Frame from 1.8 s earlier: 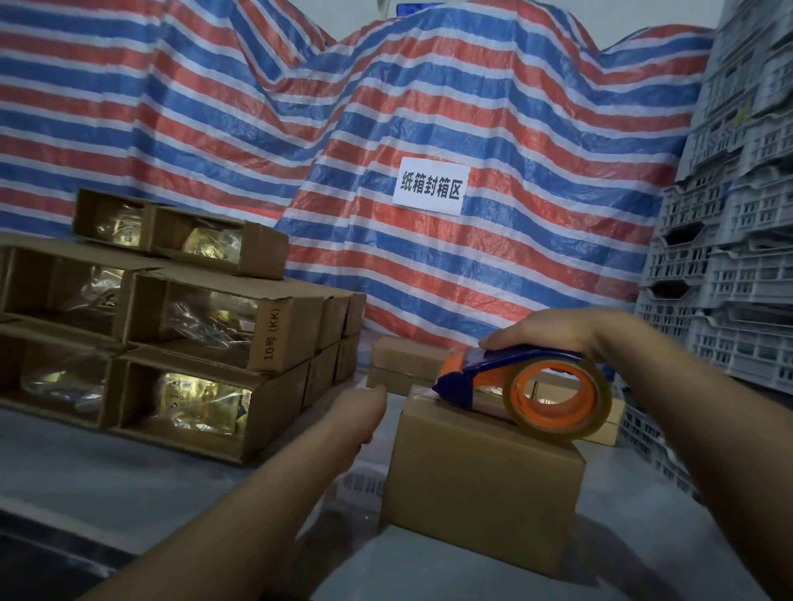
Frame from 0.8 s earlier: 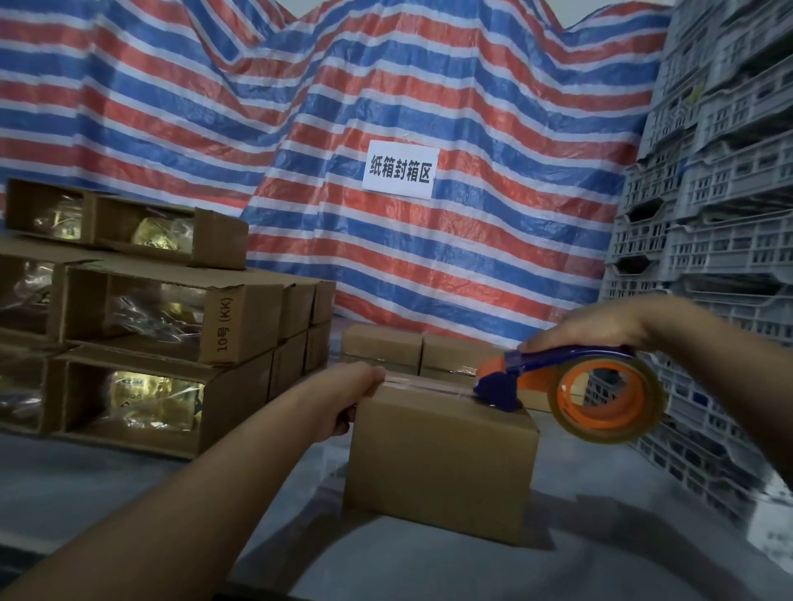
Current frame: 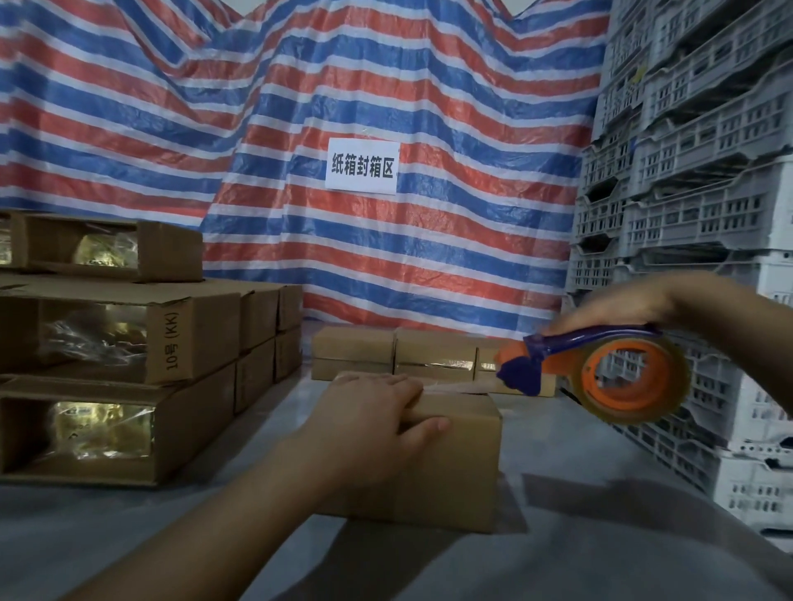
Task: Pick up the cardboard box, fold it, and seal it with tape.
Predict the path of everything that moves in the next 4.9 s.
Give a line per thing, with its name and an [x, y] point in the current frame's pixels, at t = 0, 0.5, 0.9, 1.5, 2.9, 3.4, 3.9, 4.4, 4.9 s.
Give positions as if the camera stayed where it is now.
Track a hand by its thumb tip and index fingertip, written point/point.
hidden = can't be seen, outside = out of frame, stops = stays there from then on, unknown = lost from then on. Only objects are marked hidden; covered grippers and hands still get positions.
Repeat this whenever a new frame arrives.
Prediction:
orange and blue tape dispenser: [595, 372] [574, 419] [610, 412] [584, 472] [626, 490] stops
small brown cardboard box: [409, 456] [407, 451] [407, 453] [406, 452] [405, 453] [404, 452] [390, 415] [385, 427] [359, 405]
left hand: [448, 416]/[430, 388] [518, 437]/[504, 393] [512, 439]/[500, 389] [514, 439]/[507, 379] [432, 329]/[425, 304] [352, 385]/[349, 367] [354, 363]/[342, 381] [332, 365]/[332, 390] [319, 379]/[309, 369]
right hand: [537, 332]/[547, 357] [538, 369]/[550, 395] [570, 369]/[601, 396] [570, 444]/[637, 473] [527, 355]/[499, 349] [491, 368]/[473, 384] [432, 366]/[430, 378] [440, 362]/[435, 386] [387, 386]/[403, 372]

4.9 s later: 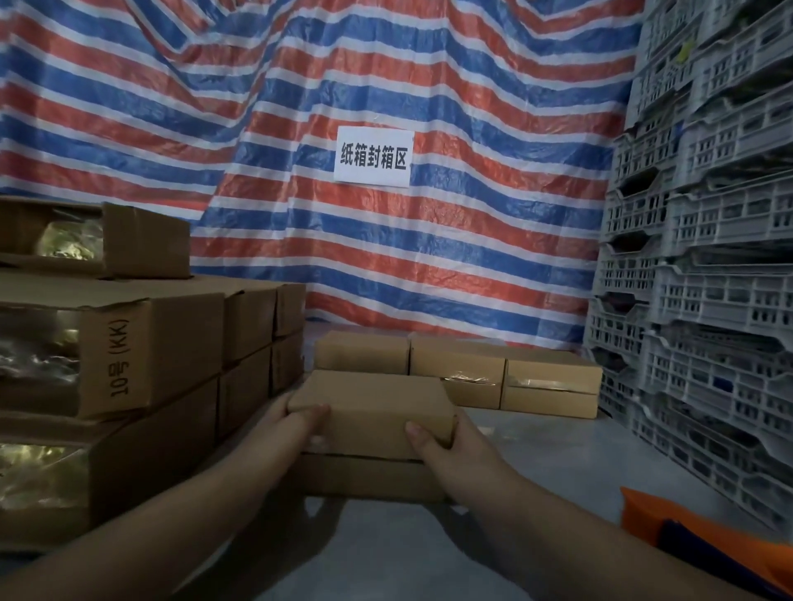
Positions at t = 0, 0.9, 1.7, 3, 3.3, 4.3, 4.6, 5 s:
small brown cardboard box: [369, 434] [350, 384] [339, 384] stops
small brown cardboard box: [87, 238] [87, 238] [87, 238] [87, 238] [86, 238] [158, 135] [317, 93] [449, 251]
left hand: [321, 401]/[309, 388] [318, 357]/[306, 364] [306, 455]/[294, 496] outside [30, 198]/[23, 144] [34, 43]/[62, 12] outside outside/[408, 86]
right hand: [406, 416]/[425, 394] [376, 368]/[398, 365] [422, 447]/[409, 463] [44, 123]/[132, 118] [44, 185]/[94, 163] [209, 48]/[216, 74] outside/[413, 16] [574, 150]/[559, 173]

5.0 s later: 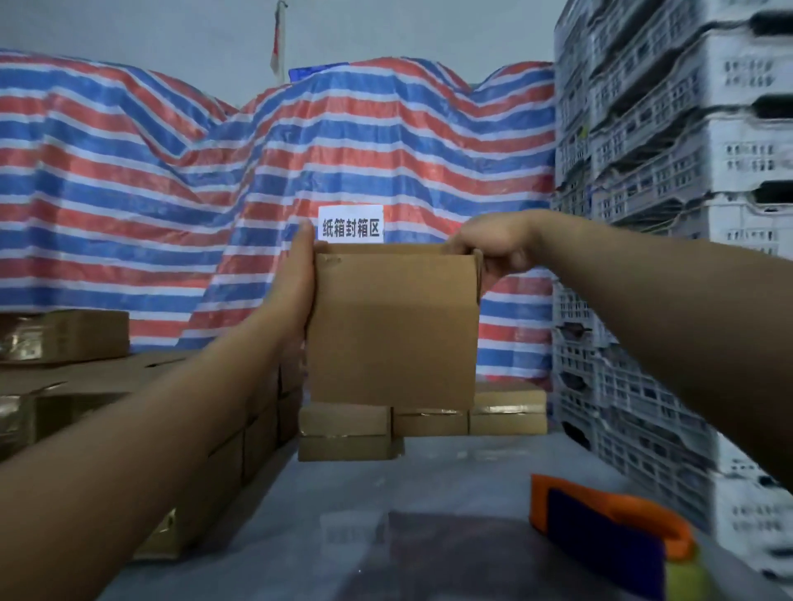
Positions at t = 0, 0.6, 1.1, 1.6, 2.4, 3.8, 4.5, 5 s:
small brown cardboard box: [392, 328] [411, 474] stops
left hand: [309, 217]/[354, 247] [334, 376]/[365, 394] [325, 388]/[368, 403] [327, 389]/[362, 397] [350, 398]/[361, 392] [363, 423]/[363, 392] [364, 420]/[360, 392] [342, 397]/[367, 408]
right hand: [455, 264]/[445, 281] [438, 393]/[445, 412] [466, 388]/[434, 414] [464, 373]/[450, 380] [446, 408]/[439, 380] [469, 402]/[463, 401] [475, 389]/[447, 409] [468, 392]/[439, 415]

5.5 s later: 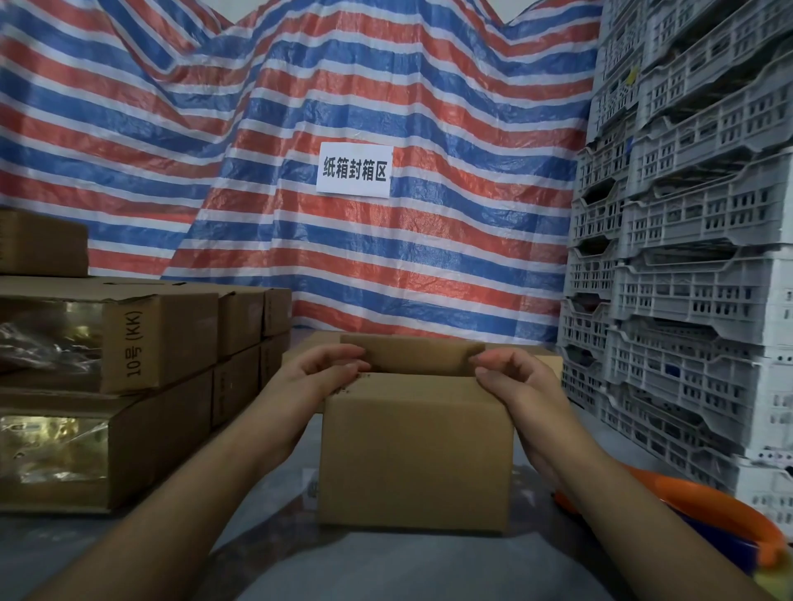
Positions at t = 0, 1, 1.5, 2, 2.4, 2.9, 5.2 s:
orange and blue tape dispenser: [688, 520] [688, 520] [688, 520] [688, 520] [655, 541] [637, 513] [468, 349]
small brown cardboard box: [416, 444] [415, 453] [415, 453] [414, 453] [415, 455] [413, 464] [419, 466]
left hand: [355, 369]/[367, 355] [354, 376]/[358, 382] [413, 333]/[415, 335] [466, 406]/[442, 374] [464, 405]/[444, 370] [462, 407]/[443, 376] [321, 325]/[322, 331]
right hand: [472, 372]/[469, 361] [466, 380]/[447, 377] [462, 382]/[447, 378] [462, 385]/[447, 382] [568, 432]/[610, 438] [586, 476]/[662, 525] [424, 292]/[438, 322]

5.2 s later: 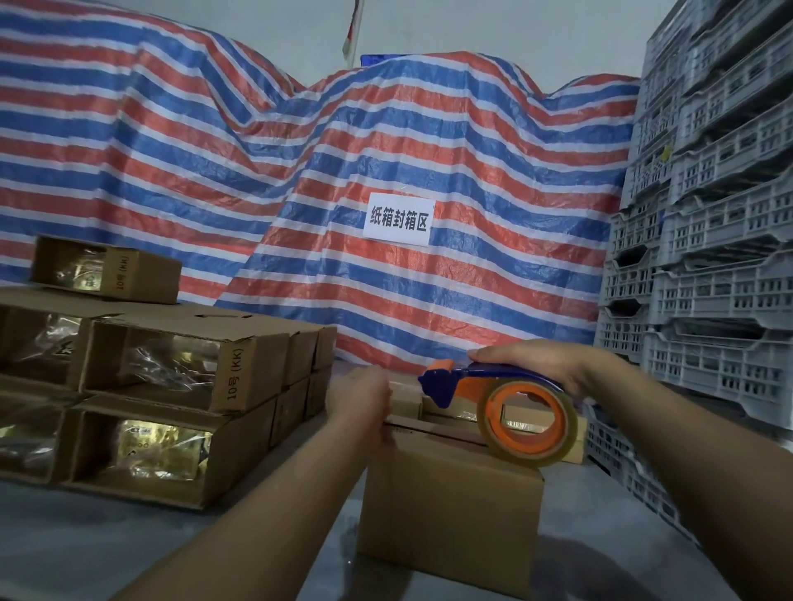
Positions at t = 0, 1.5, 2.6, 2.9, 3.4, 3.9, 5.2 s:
orange and blue tape dispenser: [502, 409] [479, 411] [483, 412] [586, 422] [590, 440] [644, 479] [642, 457]
left hand: [379, 373]/[379, 379] [377, 431]/[372, 451] [431, 455]/[408, 419] [428, 454]/[404, 419] [485, 475]/[458, 407] [483, 474]/[459, 434] [565, 505]/[544, 445]
right hand: [466, 355]/[476, 380] [435, 374]/[442, 386] [435, 372]/[449, 393] [518, 381]/[534, 405] [525, 392]/[544, 411] [587, 418]/[607, 451] [561, 438]/[606, 428]

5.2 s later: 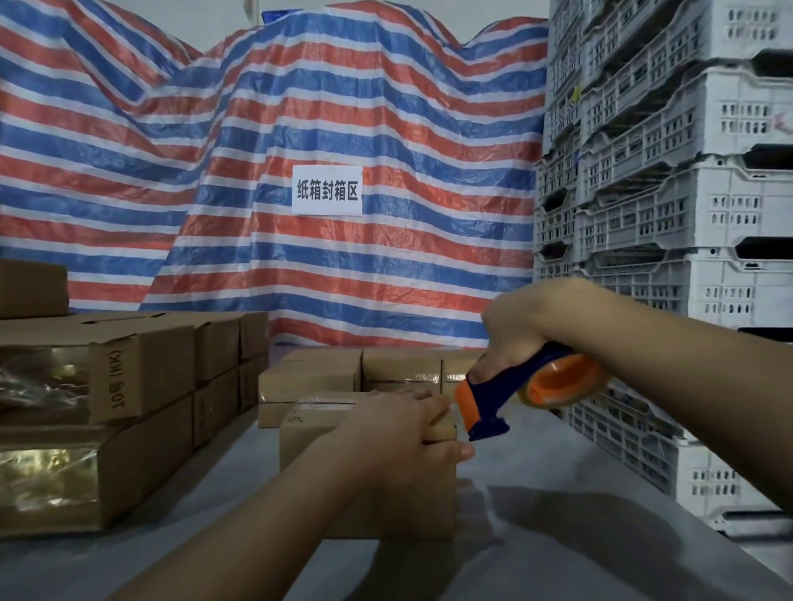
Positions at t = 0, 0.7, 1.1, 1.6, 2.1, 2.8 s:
orange and blue tape dispenser: [533, 384] [543, 474] [573, 489] stops
small brown cardboard box: [368, 467] [367, 466] [367, 465] [366, 466] [364, 467] [385, 420]
left hand: [472, 444]/[457, 390] [469, 445]/[453, 397] [469, 441]/[461, 392] [440, 455]/[441, 379] [326, 388]/[295, 358] [339, 374]/[338, 389]
right hand: [467, 381]/[510, 364] [509, 456]/[562, 477] [447, 379]/[425, 413] [437, 409]/[424, 408] [419, 418]/[422, 401] [419, 386]/[436, 402]

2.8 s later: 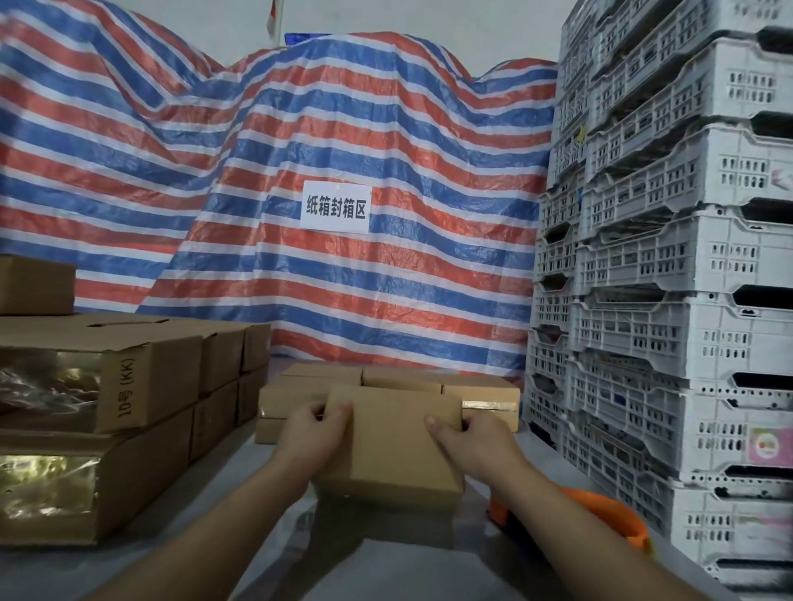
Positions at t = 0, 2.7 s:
small brown cardboard box: [390, 446] [400, 410]
left hand: [347, 396]/[344, 411] [338, 345]/[336, 345]
right hand: [426, 414]/[441, 431] [381, 399]/[391, 382]

